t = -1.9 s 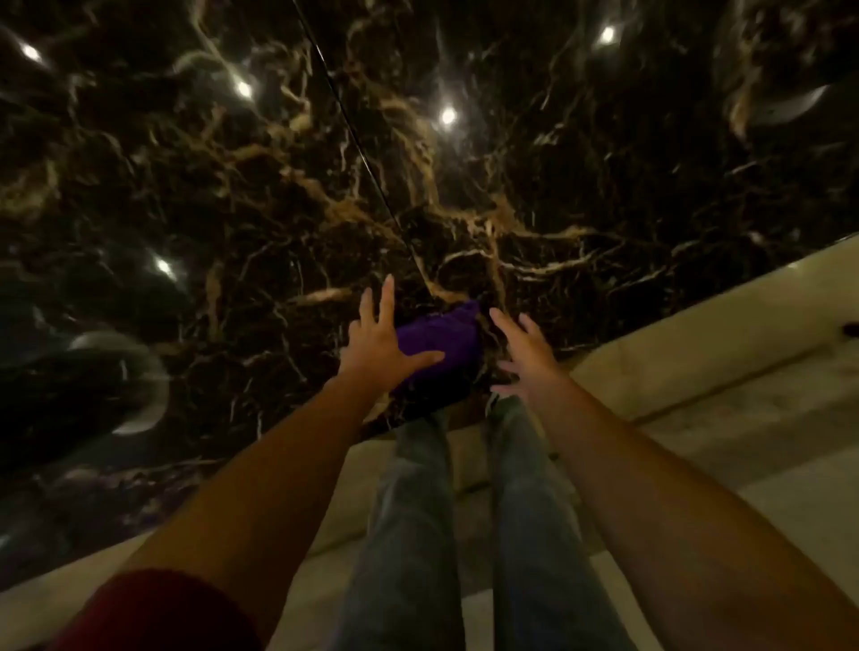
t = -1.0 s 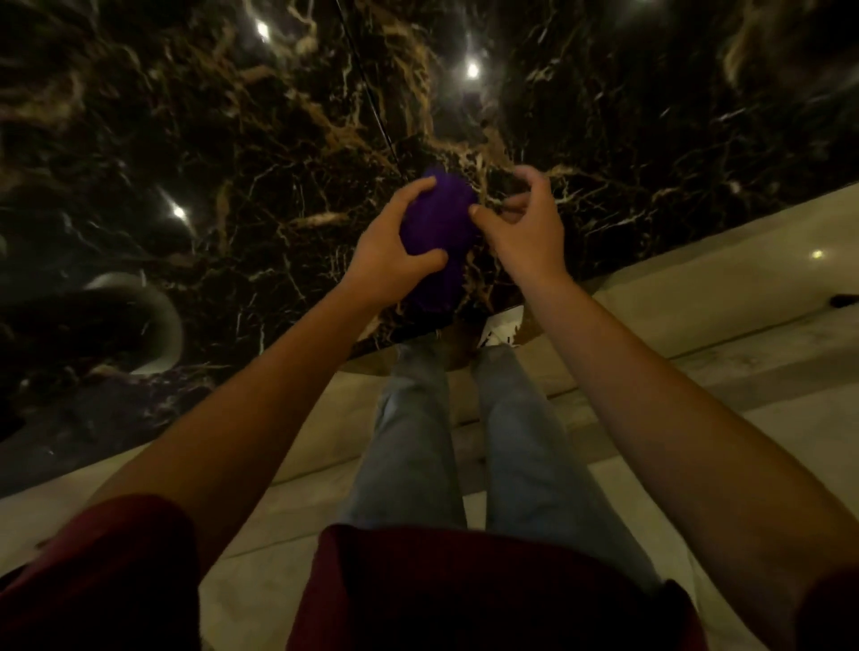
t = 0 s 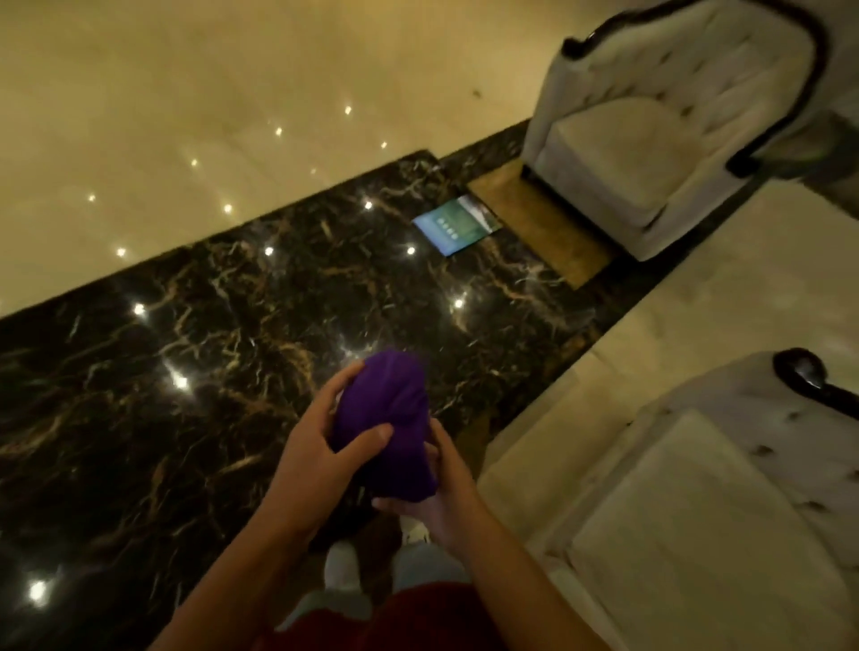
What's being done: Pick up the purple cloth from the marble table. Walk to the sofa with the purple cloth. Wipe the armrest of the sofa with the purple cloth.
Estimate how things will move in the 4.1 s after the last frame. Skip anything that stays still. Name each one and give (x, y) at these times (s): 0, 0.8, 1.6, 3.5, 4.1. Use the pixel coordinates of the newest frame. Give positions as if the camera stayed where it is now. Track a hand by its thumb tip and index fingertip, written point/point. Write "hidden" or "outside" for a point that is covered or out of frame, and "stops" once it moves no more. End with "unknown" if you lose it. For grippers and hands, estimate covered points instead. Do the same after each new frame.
purple cloth: (389, 419) (772, 439) (840, 316) (821, 359) (836, 368)
left hand: (392, 435)/(360, 359) (736, 382)/(720, 330) outside/(858, 311) (756, 364)/(761, 351) (762, 370)/(765, 351)
right hand: (421, 429)/(394, 439) (758, 404)/(749, 386) outside (796, 349)/(797, 348) (820, 351)/(821, 353)

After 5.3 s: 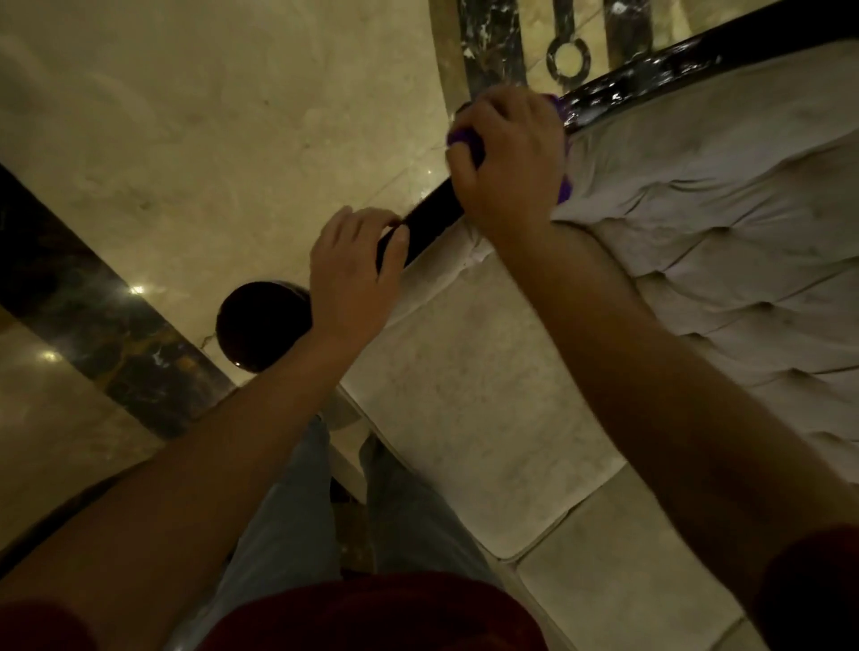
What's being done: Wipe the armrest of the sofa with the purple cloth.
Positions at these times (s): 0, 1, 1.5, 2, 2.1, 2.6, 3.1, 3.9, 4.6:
purple cloth: (513, 145) (571, 106) (659, 65) (675, 49) (775, 15) (537, 125) (803, 21) outside outside
left hand: (393, 231)/(388, 229) (479, 187)/(448, 140) (475, 189)/(439, 146) (475, 193)/(448, 135) (478, 194)/(452, 141) (476, 196)/(444, 158) (509, 198)/(467, 164) (813, 39)/(766, 4) (819, 32)/(740, 18)
right hand: (465, 139)/(469, 134) (518, 115)/(526, 105) (605, 57)/(608, 54) (637, 51)/(638, 37) (719, 15)/(728, 7) (479, 144)/(485, 134) (724, 1)/(726, 14) outside outside

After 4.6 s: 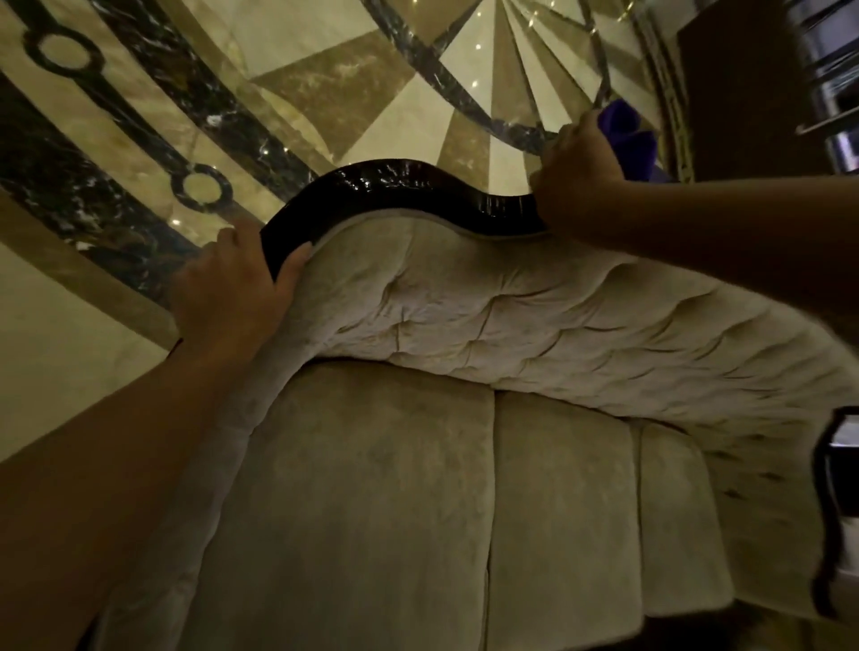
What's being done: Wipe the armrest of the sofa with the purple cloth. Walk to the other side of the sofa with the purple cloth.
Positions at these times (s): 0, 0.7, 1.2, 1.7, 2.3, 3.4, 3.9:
purple cloth: (620, 145) (429, 179) (451, 212) (564, 205) (518, 326) outside outside
left hand: (309, 240)/(248, 239) (307, 230)/(258, 227) (306, 236)/(247, 230) (301, 236)/(240, 236) (283, 272)/(253, 240) outside outside
right hand: (574, 197)/(557, 161) (364, 132)/(369, 147) (427, 141)/(433, 170) (522, 183)/(535, 178) (484, 258)/(484, 256) outside outside

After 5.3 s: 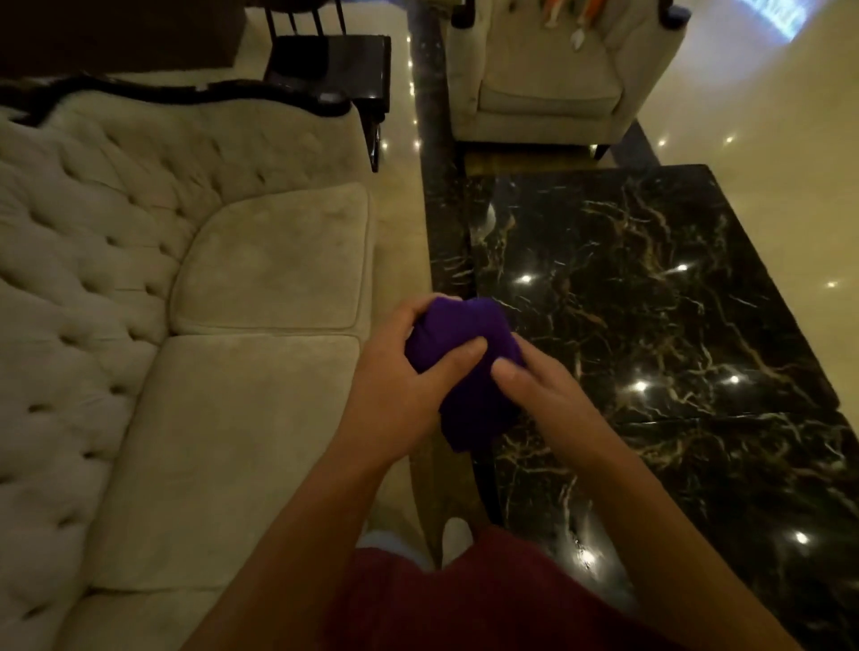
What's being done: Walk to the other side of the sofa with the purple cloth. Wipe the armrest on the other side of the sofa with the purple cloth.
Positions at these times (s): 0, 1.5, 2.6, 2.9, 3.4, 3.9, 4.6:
purple cloth: (467, 365) (360, 2) (317, 79) (324, 92) (331, 93) (314, 86) (294, 86)
left hand: (482, 345)/(460, 299) (360, 7)/(356, 7) (280, 98)/(270, 109) (285, 110)/(270, 118) (285, 108)/(270, 117) (286, 108)/(270, 115) (270, 114)/(261, 115)
right hand: (486, 359)/(466, 329) outside (313, 81)/(312, 78) (316, 96)/(309, 90) (321, 94)/(320, 88) (298, 81)/(299, 85) (287, 90)/(286, 83)

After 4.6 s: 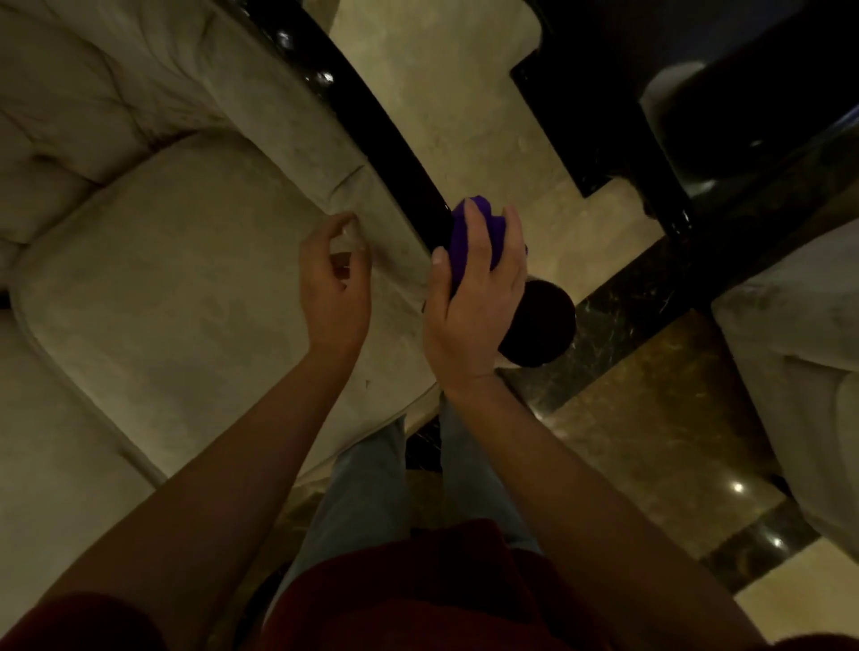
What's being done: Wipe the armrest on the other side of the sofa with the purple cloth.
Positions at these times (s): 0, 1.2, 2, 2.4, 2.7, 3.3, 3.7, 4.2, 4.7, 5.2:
purple cloth: (478, 250) (315, 46) outside outside outside outside outside outside outside outside
left hand: (359, 242)/(347, 213) (265, 96)/(191, 35) outside unknown
right hand: (447, 248)/(476, 210) (259, 50)/outside outside outside outside outside outside outside outside unknown

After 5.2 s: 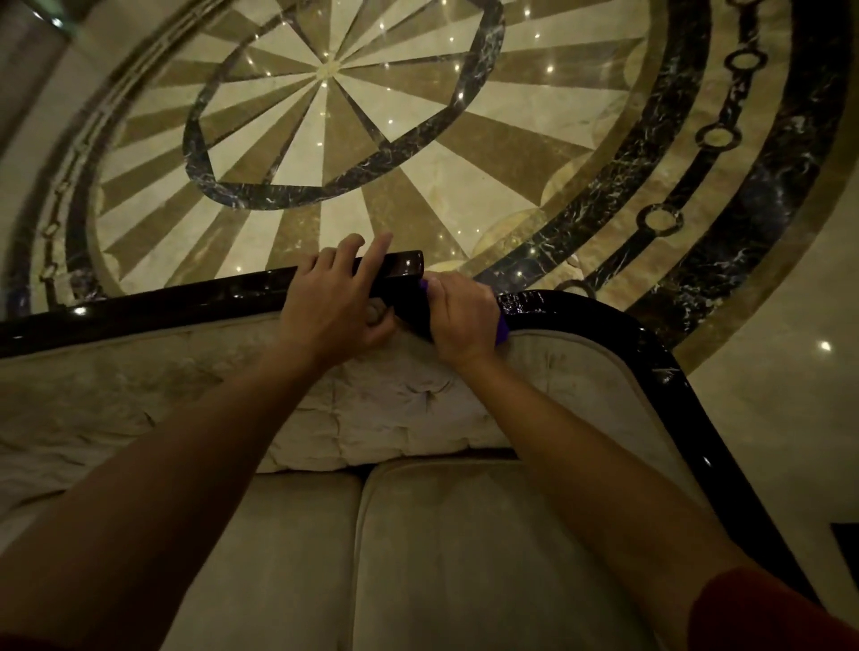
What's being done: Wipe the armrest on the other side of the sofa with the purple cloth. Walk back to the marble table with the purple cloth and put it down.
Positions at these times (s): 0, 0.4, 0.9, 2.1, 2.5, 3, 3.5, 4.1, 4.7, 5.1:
purple cloth: (464, 311) (420, 270) (522, 303) (647, 331) (791, 544) outside outside hidden hidden hidden
left hand: (394, 310)/(376, 234) (402, 311)/(374, 229) (395, 308)/(379, 236) (404, 298)/(375, 255) (440, 383)/(412, 317) outside outside unknown
right hand: (437, 276)/(427, 288) (448, 232)/(412, 225) (459, 293)/(472, 298) (594, 307)/(611, 292) (734, 519)/(776, 499) outside unknown

